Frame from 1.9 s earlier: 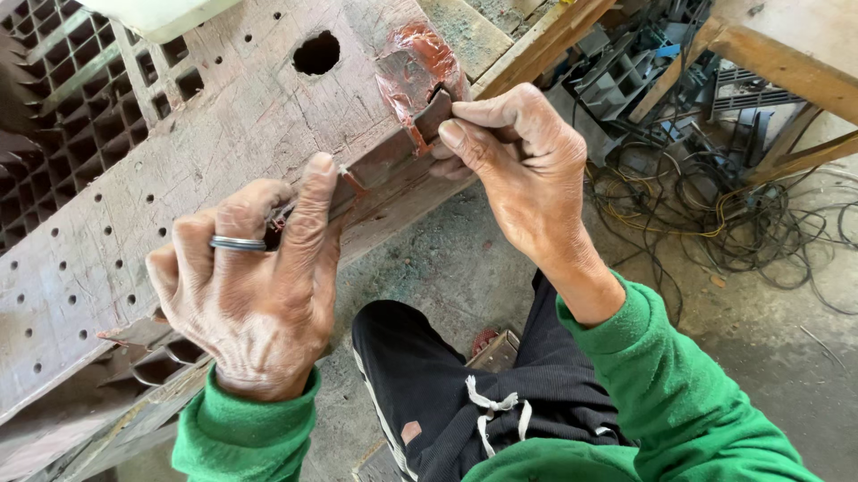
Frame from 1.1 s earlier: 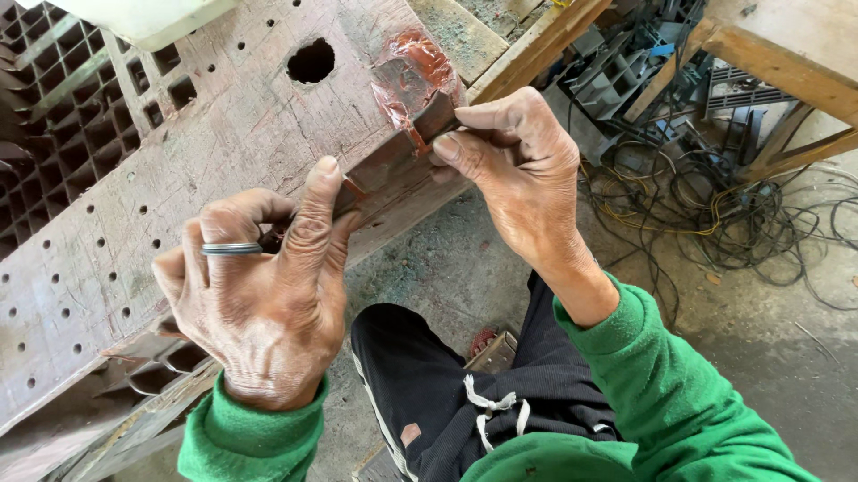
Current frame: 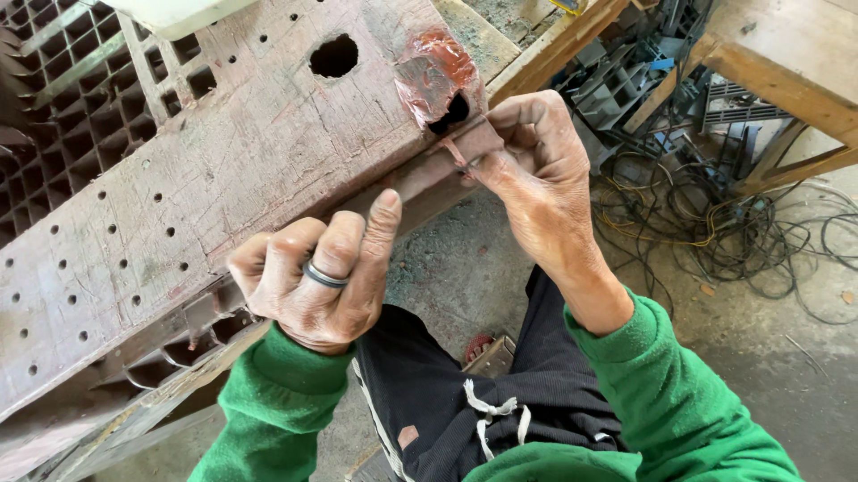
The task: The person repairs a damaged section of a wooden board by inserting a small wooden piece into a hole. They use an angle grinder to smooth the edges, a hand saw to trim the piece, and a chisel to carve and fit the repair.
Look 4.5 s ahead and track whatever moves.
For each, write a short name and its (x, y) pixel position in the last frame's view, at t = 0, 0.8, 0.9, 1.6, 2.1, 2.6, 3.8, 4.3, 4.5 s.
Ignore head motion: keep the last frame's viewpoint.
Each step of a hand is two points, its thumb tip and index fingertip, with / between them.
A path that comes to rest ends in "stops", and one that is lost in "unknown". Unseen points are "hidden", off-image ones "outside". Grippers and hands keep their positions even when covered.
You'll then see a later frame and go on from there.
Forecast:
ribbed reddish-brown strip: (405, 190) (613, 330) (630, 337) (725, 325) outside outside outside stops
translucent white plastic tub: (174, 13) (174, 13) (174, 13) (174, 13) (174, 13) (174, 13) outside outside outside
left hand: (365, 227)/(389, 194) (617, 335)/(617, 325) (632, 341)/(633, 335) (786, 307)/(777, 313) outside outside outside outside outside
right hand: (477, 148)/(494, 118) (646, 288)/(624, 259) (674, 289)/(649, 264) outside outside outside outside outside outside

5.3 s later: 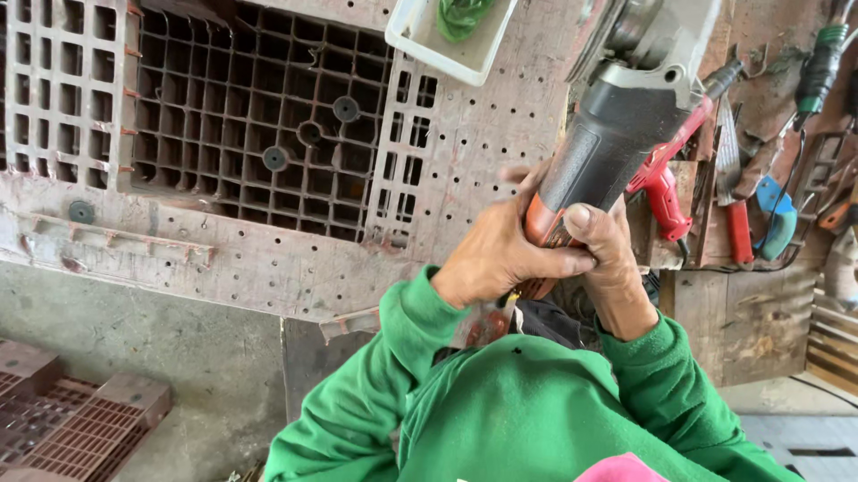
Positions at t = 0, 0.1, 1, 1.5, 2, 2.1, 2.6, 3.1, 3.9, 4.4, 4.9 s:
ribbed reddish-brown strip: (362, 321) (362, 321) (362, 321) (362, 321) (362, 321) (362, 321) (362, 321) (397, 314) (335, 258) stops
orange and gray angle grinder: (606, 141) (589, 164) (451, 264) (432, 332) (490, 330) (499, 314) (551, 264) (571, 265) (497, 268) (412, 222) (341, 194)
left hand: (583, 265)/(569, 193) (552, 289)/(564, 230) (462, 374)/(446, 291) (453, 397)/(460, 316) (533, 389)/(502, 292) (541, 381)/(507, 291) (578, 364)/(542, 258) (433, 321)/(424, 295) (339, 276)/(312, 254) (411, 352)/(403, 322) (419, 310)/(419, 296)
right hand: (576, 215)/(552, 161) (554, 243)/(528, 191) (445, 343)/(497, 285) (485, 330)/(459, 335) (519, 228)/(469, 190) (548, 222)/(487, 191) (538, 314)/(548, 250) (545, 323)/(539, 258) (472, 319)/(485, 266) (388, 269)/(405, 227) (301, 238)/(316, 206)

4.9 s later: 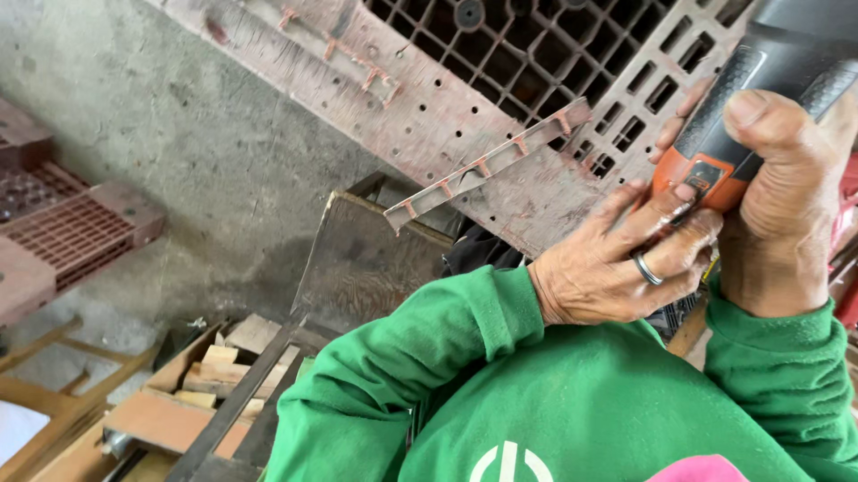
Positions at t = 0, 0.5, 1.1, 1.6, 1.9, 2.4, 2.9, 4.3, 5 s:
ribbed reddish-brown strip: (485, 166) (494, 162) (501, 199) (500, 204) (500, 206) (503, 210) (503, 210) (500, 201) (498, 196)
orange and gray angle grinder: (764, 87) (757, 170) (691, 224) (653, 207) (626, 197) (627, 198) (629, 191) (616, 165) (606, 142)
left hand: (679, 272)/(702, 257) (520, 187)/(494, 145) (514, 201)/(491, 193) (503, 200)/(509, 208) (506, 199)/(509, 213) (508, 202)/(509, 217) (507, 201)/(507, 218) (503, 195)/(503, 217) (501, 193)/(502, 215)
right hand: (746, 115)/(734, 86) (698, 210)/(722, 161) (652, 258)/(696, 202) (627, 249)/(672, 194) (604, 240)/(656, 198) (602, 238)/(658, 195) (601, 230)/(658, 182) (608, 212)/(655, 157) (609, 198)/(643, 138)

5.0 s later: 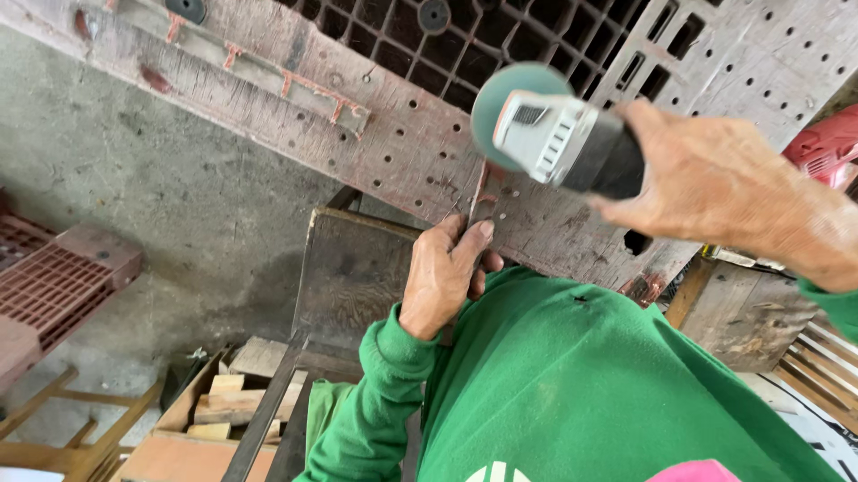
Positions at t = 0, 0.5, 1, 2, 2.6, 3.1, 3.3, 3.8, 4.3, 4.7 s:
ribbed reddish-brown strip: (479, 212) (476, 216) (476, 215) (468, 214) (463, 226) (468, 218) stops
orange and gray angle grinder: (587, 150) (576, 173) (580, 157) (612, 156) (615, 151) (611, 189) (600, 185) (595, 170) (588, 168) (564, 179)
left hand: (484, 226)/(489, 246) (482, 226)/(488, 245) (479, 226)/(486, 244) (471, 230)/(478, 249) (470, 254)/(476, 250) (464, 238)/(473, 253) (470, 233)/(478, 249) (471, 233)/(477, 257) stops
right hand: (601, 212)/(627, 138) (603, 212)/(624, 137) (602, 202)/(627, 128) (622, 224)/(650, 151) (619, 217)/(649, 133) (606, 243)/(637, 156) (599, 240)/(618, 153) (595, 229)/(625, 154) (600, 218)/(623, 138) (586, 216)/(594, 140)

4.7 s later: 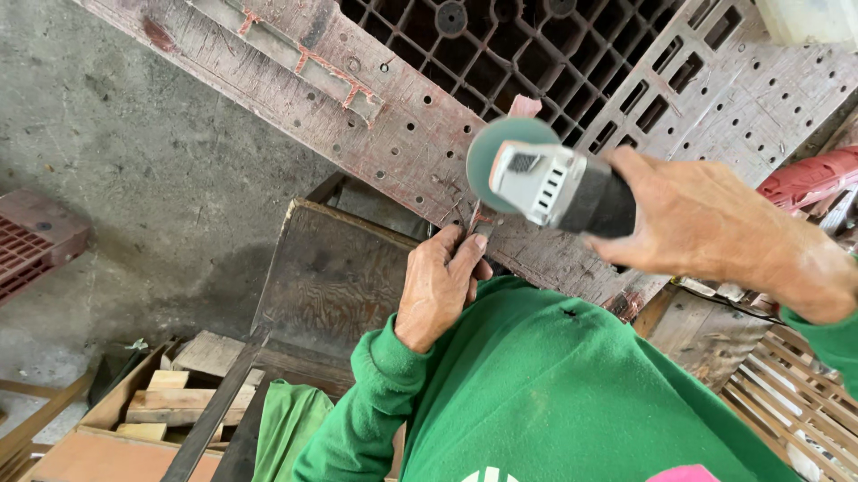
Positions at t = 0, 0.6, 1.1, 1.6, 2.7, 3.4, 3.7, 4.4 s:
orange and gray angle grinder: (579, 194) (577, 195) (586, 153) (660, 116) (617, 188) (653, 137) (619, 181) (649, 142)
left hand: (479, 234)/(478, 262) (480, 234)/(478, 261) (478, 236)/(477, 258) (474, 240)/(478, 262) (455, 242)/(463, 276) (452, 242)/(461, 274) (453, 241)/(464, 273) (450, 242)/(472, 263)
right hand: (597, 233)/(614, 161) (615, 230)/(622, 162) (608, 219)/(625, 151) (648, 189)/(700, 116) (597, 241)/(639, 169) (627, 205)/(674, 123) (604, 240)/(640, 166) (631, 212)/(666, 139)

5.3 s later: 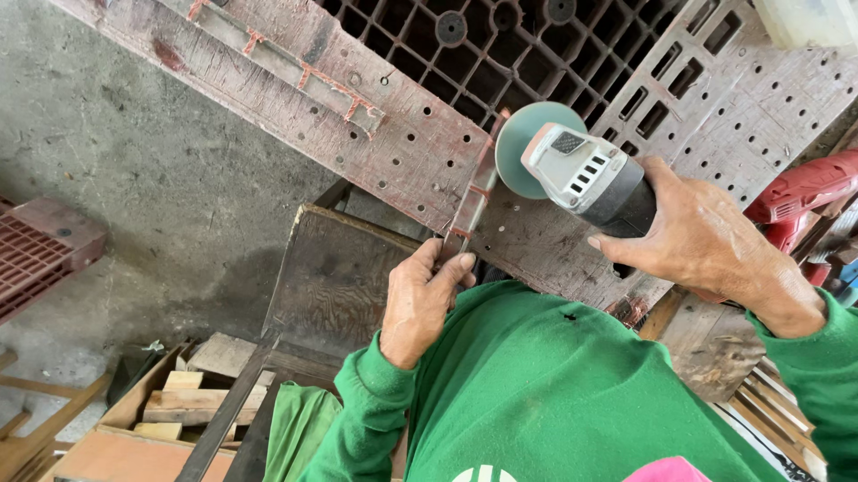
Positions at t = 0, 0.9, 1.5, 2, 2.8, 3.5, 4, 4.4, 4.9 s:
orange and gray angle grinder: (610, 187) (603, 190) (607, 178) (607, 165) (608, 165) (608, 149) (603, 167) (616, 151) (603, 180)
right hand: (594, 247)/(641, 180) (589, 248)/(636, 186) (588, 237)/(638, 169) (594, 226)/(648, 159) (601, 227)/(653, 163) (609, 217)/(651, 155) (611, 220)/(646, 148) (606, 224)/(642, 152) (606, 229)/(639, 154)

